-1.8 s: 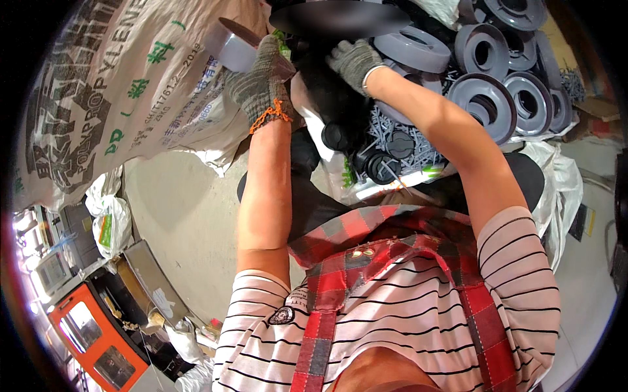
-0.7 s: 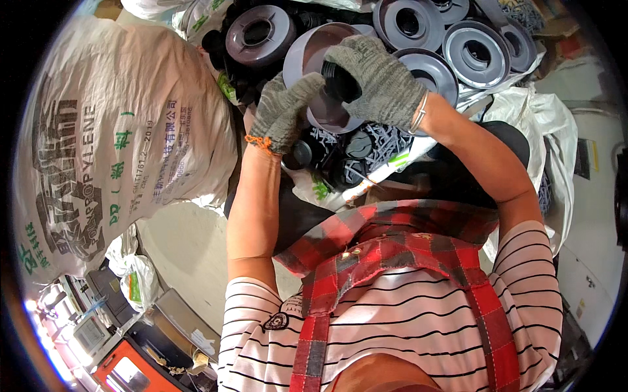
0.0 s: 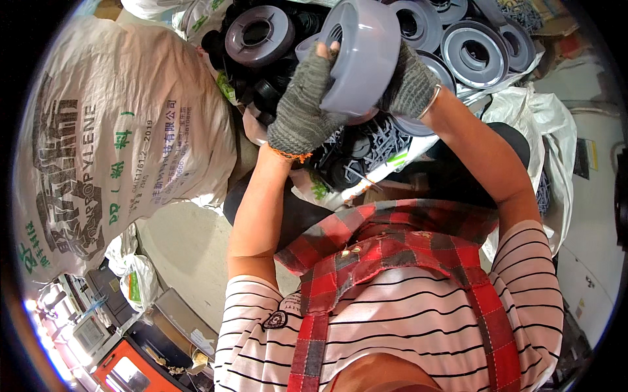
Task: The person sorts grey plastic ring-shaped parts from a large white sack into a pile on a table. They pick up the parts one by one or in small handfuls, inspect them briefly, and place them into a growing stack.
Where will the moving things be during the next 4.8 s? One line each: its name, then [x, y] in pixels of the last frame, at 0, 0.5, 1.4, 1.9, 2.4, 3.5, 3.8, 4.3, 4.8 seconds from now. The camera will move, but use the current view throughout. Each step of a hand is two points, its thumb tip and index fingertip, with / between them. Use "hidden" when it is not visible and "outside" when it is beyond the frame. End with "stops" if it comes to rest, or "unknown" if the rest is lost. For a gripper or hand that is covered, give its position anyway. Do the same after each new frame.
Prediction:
grey plastic ring: [359, 57] [353, 54] [322, 37] [320, 48] stops
grey plastic ring: [414, 24] [414, 24] [408, 18] [179, 96] [199, 92] [371, 49] [368, 47] [315, 16] [323, 14]
grey plastic ring: [428, 88] [428, 88] [428, 88] [428, 88] [428, 88] [428, 88] [428, 88] [428, 88] [392, 80]
black threaded cap: [363, 76] [382, 73] [319, 29] [312, 35] stops
black threaded cap: hidden hidden hidden hidden [271, 85] [345, 30] [346, 37] hidden hidden
left hand: [359, 113]/[312, 42] [328, 99]/[318, 51] [296, 58]/[278, 35] [212, 83]/[205, 83] [229, 90]/[218, 91] [349, 98]/[331, 41] [331, 96]/[316, 41] [324, 50]/[304, 12] [358, 103]/[360, 81]
right hand: [362, 37]/[338, 42] [365, 40]/[347, 43] [380, 34]/[387, 26] [287, 107]/[278, 92] [267, 112]/[272, 72] [359, 47]/[345, 31] [361, 47]/[336, 30] [405, 47]/[411, 22] [395, 63]/[398, 20]

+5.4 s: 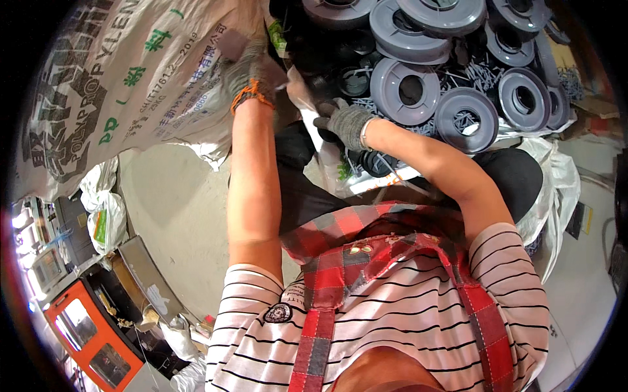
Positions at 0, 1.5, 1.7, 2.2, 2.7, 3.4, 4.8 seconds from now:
grey plastic ring: [251, 59] [377, 68] [378, 72] [373, 75] [401, 57] outside outside
black threaded cap: [331, 129] [379, 78] [379, 82] [379, 79] [416, 81] hidden outside
left hand: [285, 34]/[259, 44] [367, 76]/[362, 68] [364, 81]/[361, 70] [354, 71]/[353, 64] [393, 117]/[379, 38] [381, 29]/outside [363, 48]/[363, 48]
right hand: [345, 137]/[318, 120] [394, 99]/[380, 59] [391, 104]/[376, 68] [383, 102]/[380, 58] [412, 38]/[402, 35] [487, 5]/outside [471, 29]/[477, 7]

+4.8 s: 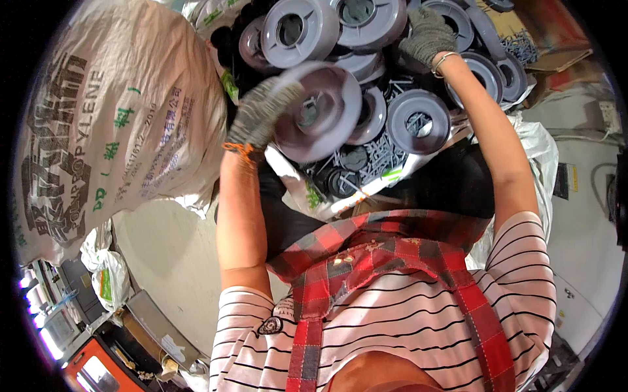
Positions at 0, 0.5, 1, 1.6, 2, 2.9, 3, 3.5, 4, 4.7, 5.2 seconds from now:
grey plastic ring: [316, 111] [245, 104] [228, 105] [303, 96] [315, 110] [304, 94] [307, 93] [294, 105] [297, 108] [301, 112] [301, 112]
grey plastic ring: hidden [418, 42] [418, 42] [418, 42] [418, 42] [418, 42] [418, 42] [425, 35] [335, 101] [253, 80] [328, 101]
black threaded cap: hidden hidden hidden [319, 90] [326, 114] [321, 96] [325, 95] hidden hidden hidden hidden
black threaded cap: hidden hidden hidden hidden hidden hidden hidden hidden hidden [327, 91] [342, 104]
left hand: [297, 86]/[300, 85] [255, 98]/[238, 92] [242, 104]/[227, 97] [288, 99]/[292, 94] [290, 99]/[297, 96] [314, 124]/[301, 92] [321, 133]/[291, 88] [313, 120]/[290, 97] [270, 99]/[278, 85] [271, 103]/[252, 86] [316, 101]/[319, 100]
right hand: [407, 32]/[409, 8] [347, 164]/[343, 159] [346, 168]/[345, 156] [318, 110]/[321, 60] [332, 131]/[316, 92] [322, 112]/[334, 85] [324, 106]/[335, 95] [404, 43]/[429, 24] [364, 101]/[365, 92] [355, 99]/[359, 88] [348, 130]/[343, 76]

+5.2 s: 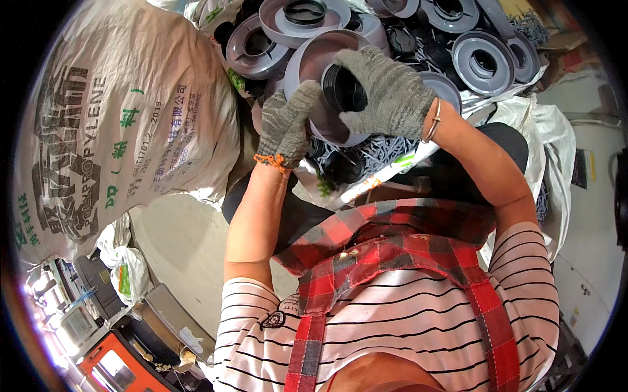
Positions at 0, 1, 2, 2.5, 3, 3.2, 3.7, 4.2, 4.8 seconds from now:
grey plastic ring: [330, 86] [300, 16] stops
grey plastic ring: [394, 6] outside [378, 31] [391, 64] [411, 65] [409, 71] [401, 65] [363, 154] [368, 158]
grey plastic ring: [440, 94] [440, 94] [440, 94] [440, 94] [440, 94] [440, 94] [440, 94] [430, 106] [386, 64]
black threaded cap: [343, 88] [302, 12] stops
black threaded cap: hidden hidden [420, 12] [405, 67] [405, 71] [403, 81] [404, 74] [380, 113] [351, 159]
left hand: [315, 87]/[320, 86] [338, 54]/[322, 15] [379, 49]/[375, 43] [368, 85]/[363, 66] [383, 68]/[383, 73] [384, 75]/[380, 79] [392, 91]/[375, 61] [351, 181]/[376, 152] [373, 72]/[377, 75]
right hand: [352, 115]/[342, 60] [379, 3]/outside [424, 10]/[428, 5] [412, 59]/[404, 47] [411, 78]/[406, 49] [409, 100]/[394, 54] [403, 82]/[405, 59] [438, 97]/[441, 76] [399, 40]/[391, 28]

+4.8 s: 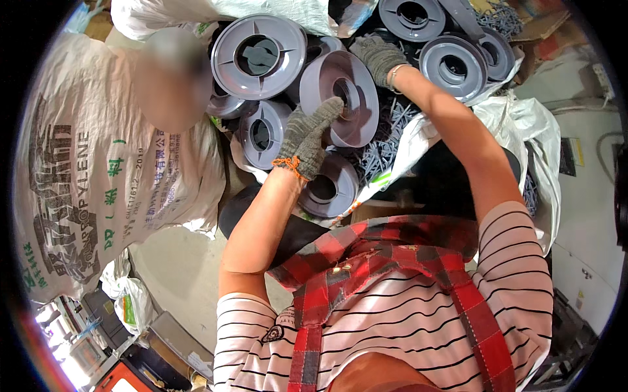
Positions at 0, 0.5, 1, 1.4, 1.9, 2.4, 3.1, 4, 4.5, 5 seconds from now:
grey plastic ring: [339, 98] [360, 103] [362, 119] [357, 101] [374, 133] [385, 149] stops
grey plastic ring: [452, 69] [452, 69] [452, 69] [452, 69] [449, 67] [376, 96] [361, 86] [363, 78] [387, 84] [394, 122]
grey plastic ring: hidden hidden hidden hidden hidden [466, 66] [466, 66] [466, 66] [466, 66] [449, 63]
black threaded cap: hidden [379, 68] [365, 116] [359, 96] hidden hidden hidden hidden hidden hidden
black threaded cap: hidden hidden hidden hidden hidden hidden [374, 85] [371, 79] [391, 89] hidden
left hand: [333, 102]/[340, 102] [338, 112]/[336, 95] [342, 113]/[340, 115] [351, 117]/[340, 97] [372, 184]/[391, 143] [341, 99]/[347, 90] [332, 94]/[338, 93] [366, 104]/[352, 83] [385, 114]/[368, 75] [398, 150]/[405, 111]
right hand: [364, 57]/[355, 45] [381, 59]/[384, 46] [377, 134]/[358, 86] [367, 123]/[370, 86] [464, 47]/[471, 37] [407, 57]/[401, 45] [375, 89]/[368, 60] [380, 133]/[376, 85] [389, 106]/[391, 55] [438, 80]/[438, 74]

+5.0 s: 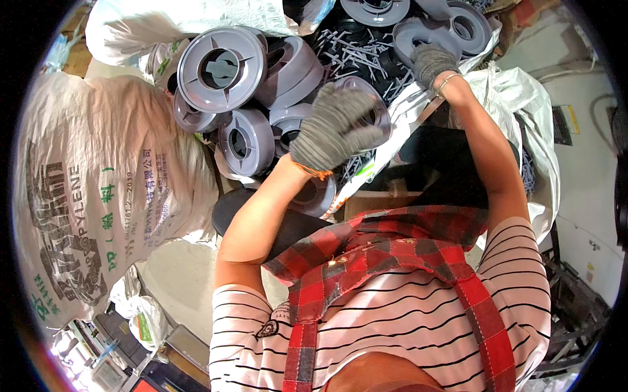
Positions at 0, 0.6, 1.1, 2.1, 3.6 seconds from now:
grey plastic ring: [426, 43] [314, 58] [335, 62] [334, 76] [342, 70]
black threaded cap: hidden hidden [350, 62] [346, 82] [362, 72]
left hand: [373, 140]/[376, 99] [321, 71]/[313, 63] [327, 81]/[326, 72] [331, 100]/[328, 84] [366, 114]/[347, 73]
right hand: [416, 63]/[416, 56] [385, 63]/[391, 56] [362, 79]/[346, 30] [364, 98]/[336, 74] [356, 90]/[363, 46]

